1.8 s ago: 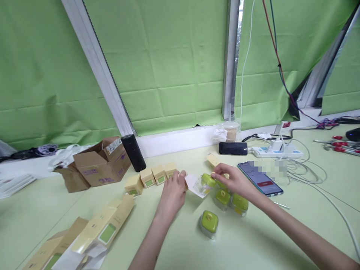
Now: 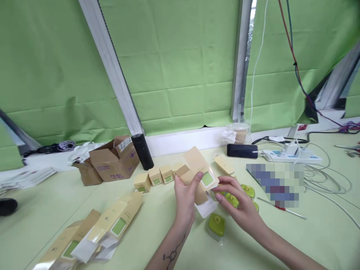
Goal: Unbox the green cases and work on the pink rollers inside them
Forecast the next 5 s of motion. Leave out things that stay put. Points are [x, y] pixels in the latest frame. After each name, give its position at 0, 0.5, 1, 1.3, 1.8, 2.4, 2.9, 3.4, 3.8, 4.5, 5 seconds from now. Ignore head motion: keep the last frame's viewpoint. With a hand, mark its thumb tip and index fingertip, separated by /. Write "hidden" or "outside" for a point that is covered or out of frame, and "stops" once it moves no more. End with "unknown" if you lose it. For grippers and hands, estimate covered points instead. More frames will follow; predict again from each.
yellow carton with green label: [198, 177] [180, 184] [113, 220] [111, 224] [104, 223] [106, 226] hidden hidden hidden hidden hidden
flattened yellow carton: [223, 165] [223, 165] [219, 165] [184, 160] [119, 208] [122, 219] hidden hidden hidden hidden hidden
yellow carton with green label: [179, 170] [179, 170] [179, 170] [179, 170] [179, 170] [176, 175] [188, 193] [189, 188] [187, 188] [182, 172] [179, 169]
small green-lidded case: hidden hidden hidden hidden hidden hidden hidden hidden [186, 183] [200, 178] [201, 196]
left hand: [201, 172]/[189, 167] [184, 172]/[180, 167] [121, 210]/[107, 198] [117, 219]/[104, 218] [91, 214]/[99, 210] [110, 208]/[112, 214] [156, 196]/[158, 182] [193, 195]/[186, 185] [182, 194]/[185, 190] [182, 178]/[185, 168] [178, 164]/[179, 169]
right hand: [218, 195]/[213, 194] [216, 192]/[213, 186] [219, 171]/[220, 160] [189, 169]/[185, 156] [100, 239]/[108, 214] [170, 169]/[170, 163] [192, 198]/[187, 183] [200, 197]/[194, 186] [196, 193]/[193, 184] [202, 171]/[198, 173] [202, 212]/[196, 195]

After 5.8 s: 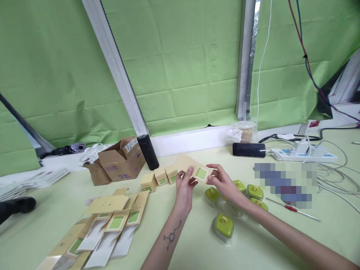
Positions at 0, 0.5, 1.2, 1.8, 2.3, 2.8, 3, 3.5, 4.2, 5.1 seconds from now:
yellow carton with green label: [194, 170] [193, 174] [197, 182] [197, 182] [140, 169] [117, 194] [134, 193] stops
yellow carton with green label: [172, 174] [172, 174] [172, 174] [172, 174] [172, 174] [172, 177] [176, 179] [194, 179] [199, 191] [186, 181]
left hand: [191, 167]/[189, 167] [185, 167]/[188, 168] [187, 167]/[186, 167] [188, 168]/[184, 167] [141, 168]/[125, 158] [114, 182]/[103, 177] [133, 172]/[126, 161] [196, 189]/[195, 174] [190, 194]/[195, 185] [185, 177]/[188, 177]
right hand: [211, 176]/[207, 168] [204, 182]/[205, 171] [205, 185]/[202, 179] [200, 187]/[207, 196] [200, 160]/[197, 161] [170, 174]/[168, 169] [179, 179]/[177, 171] [203, 184]/[204, 179] [200, 181]/[199, 182] [201, 189]/[190, 182]

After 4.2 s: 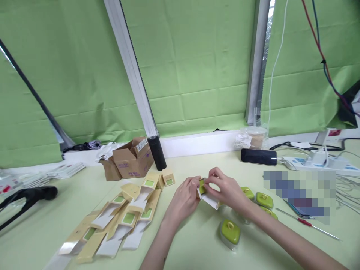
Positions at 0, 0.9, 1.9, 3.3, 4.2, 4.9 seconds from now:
yellow carton with green label: [206, 194] [193, 182] [191, 183] [142, 184] stops
yellow carton with green label: [168, 178] [168, 178] [168, 178] [180, 183] [203, 194] [187, 181]
small green-lidded case: hidden hidden hidden hidden [201, 190] [207, 183]
left hand: [197, 195]/[202, 187] [192, 179]/[195, 179] [187, 176]/[192, 175] [122, 164]/[117, 162] [199, 199]/[199, 188] [182, 184]/[186, 174]
right hand: [208, 183]/[206, 185] [208, 192]/[198, 184] [204, 193]/[201, 185] [179, 180]/[178, 175] [212, 195]/[204, 193] [211, 179]/[211, 181]

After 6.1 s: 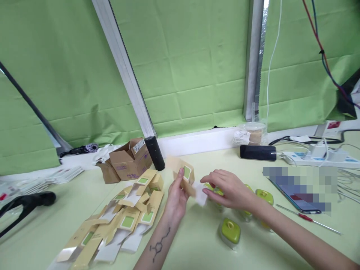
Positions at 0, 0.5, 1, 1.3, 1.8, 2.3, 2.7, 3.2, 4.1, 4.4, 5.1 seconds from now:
yellow carton with green label: [184, 178] [147, 177] [125, 191] [132, 190] hidden hidden hidden hidden hidden hidden hidden
yellow carton with green label: [157, 181] [157, 180] [158, 179] [185, 171] [215, 180] [216, 191] [200, 170] [197, 170] [201, 172] [202, 173] [191, 168]
left hand: [183, 170]/[185, 169] [151, 168]/[141, 168] [132, 182]/[124, 179] [139, 180]/[133, 177] [213, 194]/[211, 172] [212, 185]/[204, 175] [204, 171]/[195, 167] [202, 171]/[193, 166] [206, 174]/[196, 169] [204, 174]/[196, 172] [196, 169]/[184, 168]
right hand: [204, 191]/[203, 186] [191, 179]/[192, 176] [159, 179]/[160, 175] [184, 171]/[187, 162] [214, 192]/[216, 171] [214, 181]/[217, 176] [211, 180]/[209, 172] [213, 180]/[215, 175] [215, 182]/[217, 175] [218, 183]/[218, 176] [208, 183]/[207, 186]

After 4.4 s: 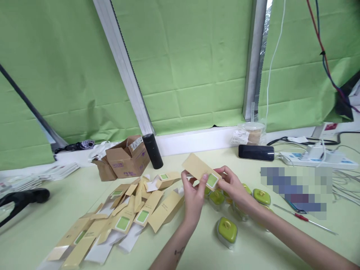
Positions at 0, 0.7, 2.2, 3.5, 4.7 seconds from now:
yellow carton with green label: [201, 172] [191, 167] [136, 189] stops
green case with ring-topped lid: [227, 230] [227, 230] [227, 230] [228, 230] [221, 226]
green case with ring-topped lid: [245, 209] [245, 209] [245, 191] [242, 212] [240, 249]
left hand: [203, 173]/[194, 171] [195, 168]/[182, 167] [158, 171]/[140, 150] [227, 253]/[223, 212] [218, 236]/[221, 218]
right hand: [217, 182]/[216, 176] [206, 182]/[205, 185] [244, 200]/[245, 182] [239, 209]/[245, 212] [230, 250]/[233, 255]

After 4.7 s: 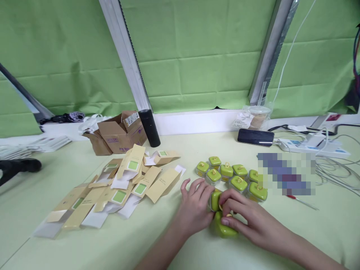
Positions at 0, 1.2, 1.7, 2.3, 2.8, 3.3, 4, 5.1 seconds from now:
green case with ring-topped lid: [216, 200] [221, 193] [223, 200] hidden hidden hidden hidden hidden
green case with ring-topped lid: [257, 192] [257, 192] [257, 192] [257, 192] [259, 191] [260, 191] [267, 180] [284, 192]
red-handled screwdriver: [291, 197] [291, 197] [291, 197] [294, 190] [279, 198] [277, 198] [283, 188] [293, 198]
left hand: [212, 208]/[216, 193] [193, 178]/[188, 168] [205, 182]/[206, 171] [252, 197]/[250, 183] [271, 205]/[256, 184] [266, 206]/[254, 184] [264, 208]/[251, 183] [264, 185]/[260, 172]
right hand: [224, 220]/[226, 223] [231, 205]/[231, 211] [246, 209]/[233, 197] [294, 187]/[298, 189] [295, 212]/[285, 201] [293, 213]/[283, 201] [287, 185]/[283, 201] [300, 196]/[292, 209]

